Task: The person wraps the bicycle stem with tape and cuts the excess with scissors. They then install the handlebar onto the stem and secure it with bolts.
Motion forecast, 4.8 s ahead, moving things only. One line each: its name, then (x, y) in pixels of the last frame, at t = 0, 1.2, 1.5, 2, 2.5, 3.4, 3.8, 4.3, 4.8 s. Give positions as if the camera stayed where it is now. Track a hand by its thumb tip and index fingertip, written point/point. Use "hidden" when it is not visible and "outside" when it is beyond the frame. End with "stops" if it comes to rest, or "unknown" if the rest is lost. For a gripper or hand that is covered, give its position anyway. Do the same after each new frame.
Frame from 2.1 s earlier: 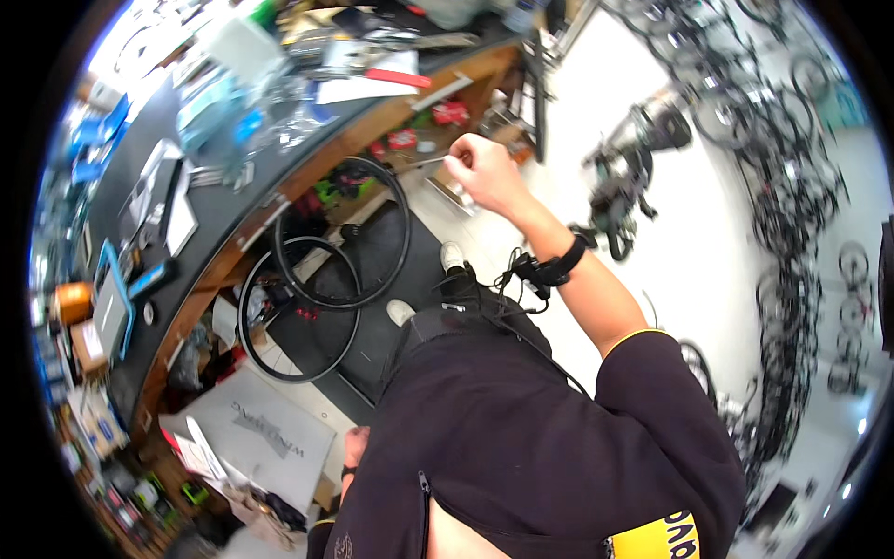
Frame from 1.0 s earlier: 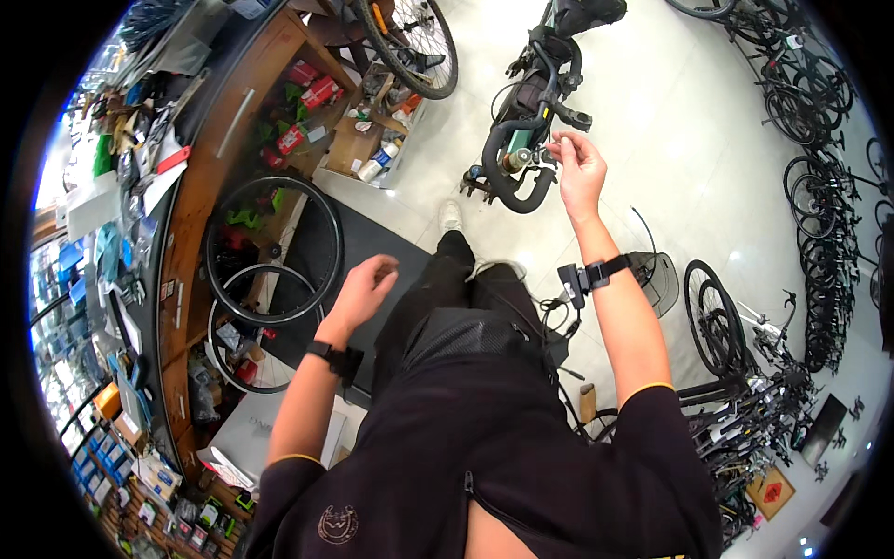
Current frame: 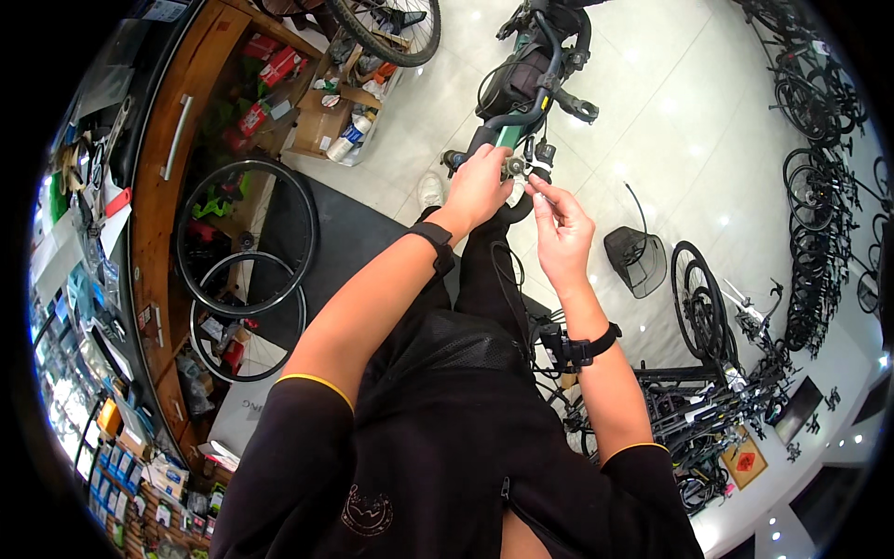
silver hex key: (525, 177) (534, 163) (536, 167) (541, 165) (531, 167) (530, 165) (553, 166) (528, 161) (528, 165)
left hand: (509, 182)/(509, 157) (522, 178)/(524, 156) (524, 176)/(526, 164) (529, 171)/(518, 166) (528, 160)/(528, 174) (517, 166)/(513, 156) (525, 174)/(524, 169) (517, 176)/(523, 161) (516, 166)/(520, 156)
right hand: (539, 196)/(536, 183) (552, 174)/(546, 166) (550, 176)/(531, 155) (548, 167)/(549, 157) (546, 191)/(542, 182) (553, 174)/(543, 165) (541, 175)/(557, 147) (522, 160)/(525, 159) (525, 160)/(531, 157)

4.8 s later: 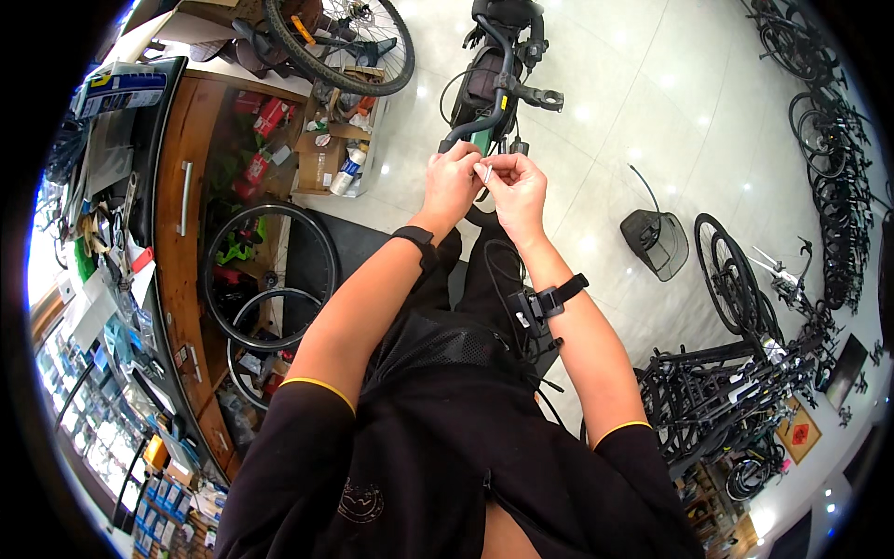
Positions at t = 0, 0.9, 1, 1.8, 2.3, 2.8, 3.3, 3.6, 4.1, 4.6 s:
silver hex key: (486, 170) (492, 172) (493, 170) (488, 173) (480, 172) (479, 169) (461, 145) (467, 149) (478, 155) (488, 160)
left hand: (482, 173)/(483, 163) (486, 179)/(488, 165) (484, 178)/(487, 164) (483, 179)/(486, 169) (479, 181)/(483, 166) (481, 184)/(477, 178) (465, 178)/(467, 167) (462, 165)/(461, 153) (467, 172)/(468, 161) (469, 177)/(468, 175)
right hand: (481, 167)/(487, 162) (484, 169)/(485, 163) (482, 168)/(484, 164) (479, 174)/(486, 173) (482, 173)/(481, 168) (482, 171)/(476, 165) (469, 162)/(469, 154) (456, 166)/(467, 161) (458, 162)/(467, 157) (481, 165)/(486, 159)

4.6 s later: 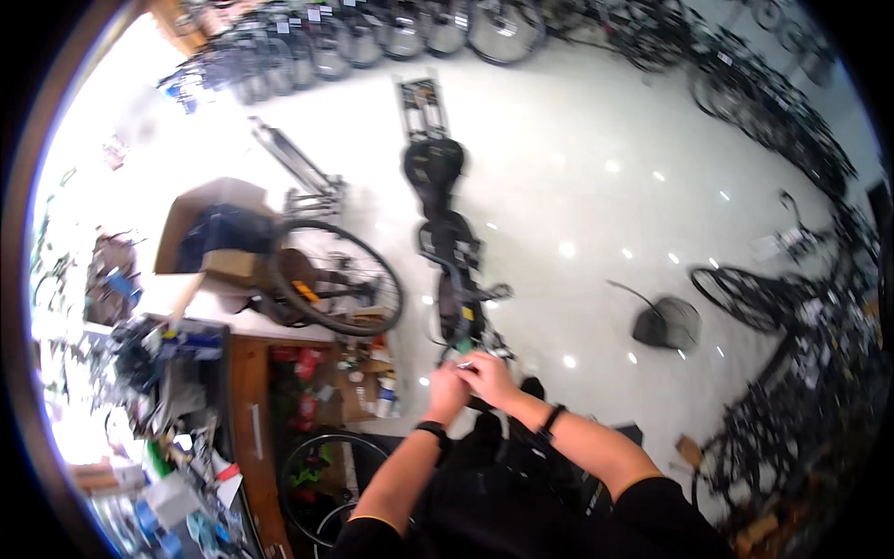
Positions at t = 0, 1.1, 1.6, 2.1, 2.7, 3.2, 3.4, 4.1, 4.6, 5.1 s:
silver hex key: (464, 366) hidden (482, 373) (480, 364) (473, 381) (467, 395) (467, 394) (467, 403) (455, 394) (392, 449)
black headset top cap with bolt: hidden hidden (474, 373) (474, 373) (473, 375) (473, 377) (472, 377) (467, 385) (449, 375) (419, 452)
left hand: (466, 377)/(465, 376) (480, 374)/(479, 371) (476, 377)/(469, 367) (481, 375)/(469, 366) (477, 374)/(467, 367) (478, 373)/(464, 370) (479, 375)/(465, 373) (476, 375)/(460, 376) (456, 365)/(441, 374) (426, 451)/(411, 451)
right hand: (460, 371)/(463, 365) (471, 373)/(470, 369) (476, 380)/(474, 375) (477, 371)/(476, 367) (469, 381)/(465, 376) (475, 409)/(466, 401) (479, 416)/(469, 407) (482, 425)/(472, 418) (480, 428)/(475, 424) (405, 462)/(402, 456)

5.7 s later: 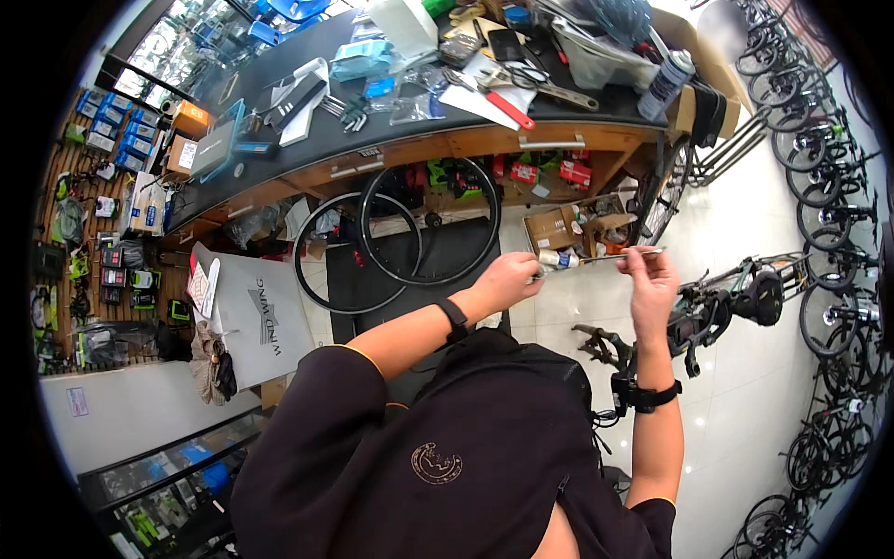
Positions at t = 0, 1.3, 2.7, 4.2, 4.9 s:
silver hex key: (615, 256) (441, 174) hidden hidden hidden
black headset top cap with bolt: (536, 275) (329, 142) hidden hidden hidden
left hand: (539, 280)/(537, 272) (315, 146)/(320, 150) (422, 243)/(427, 237) (639, 348)/(632, 349) (635, 351)/(639, 347)
right hand: (633, 250)/(633, 248) (442, 183)/(443, 178) (588, 403)/(591, 400) (641, 357)/(638, 358) (647, 362)/(646, 364)

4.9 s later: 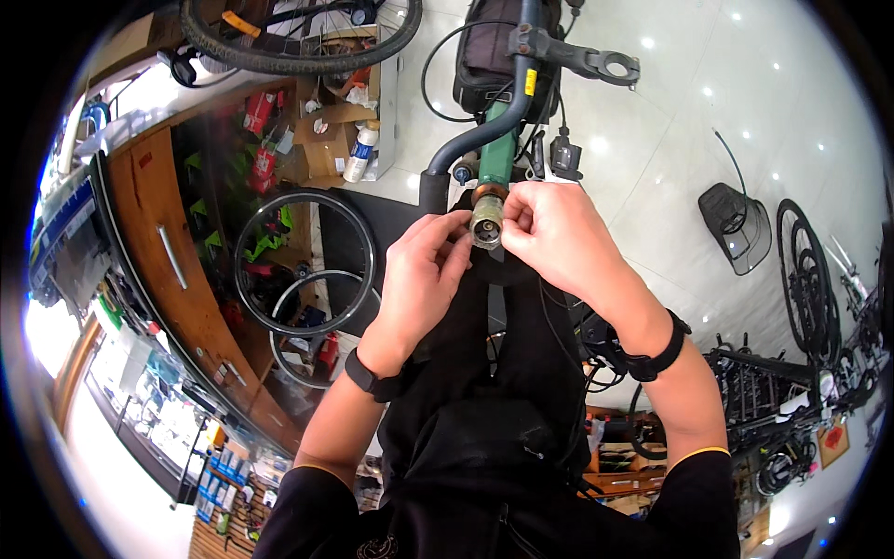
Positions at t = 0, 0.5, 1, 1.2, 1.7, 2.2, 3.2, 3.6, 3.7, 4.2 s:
left hand: (467, 240)/(471, 216) (478, 240)/(479, 215) (482, 236)/(482, 215) (479, 233)/(478, 217) (475, 219)/(475, 207) (476, 227)/(482, 206) (484, 238)/(482, 207) (482, 237)/(477, 216) (484, 231)/(475, 210) (479, 226)/(475, 207)
right hand: (509, 224)/(517, 221) (531, 228)/(536, 231) (521, 243)/(501, 199) (522, 239)/(504, 197) stops

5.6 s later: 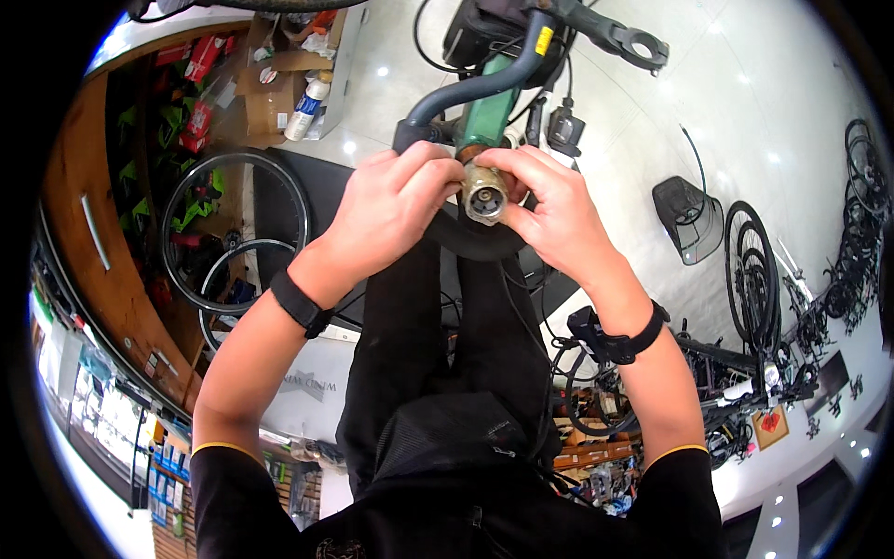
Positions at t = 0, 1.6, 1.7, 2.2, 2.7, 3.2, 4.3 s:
left hand: (446, 193)/(455, 175) (484, 220)/(480, 197) (485, 228)/(483, 199) (481, 221)/(477, 175) (474, 208)/(469, 175) (467, 206)/(462, 177) (487, 199)/(477, 179)
right hand: (496, 206)/(485, 164) (523, 207)/(512, 166) (526, 208)/(515, 167) (504, 211)/(510, 163) (505, 199)/(517, 164) (523, 197)/(531, 159) (514, 193)/(522, 155)

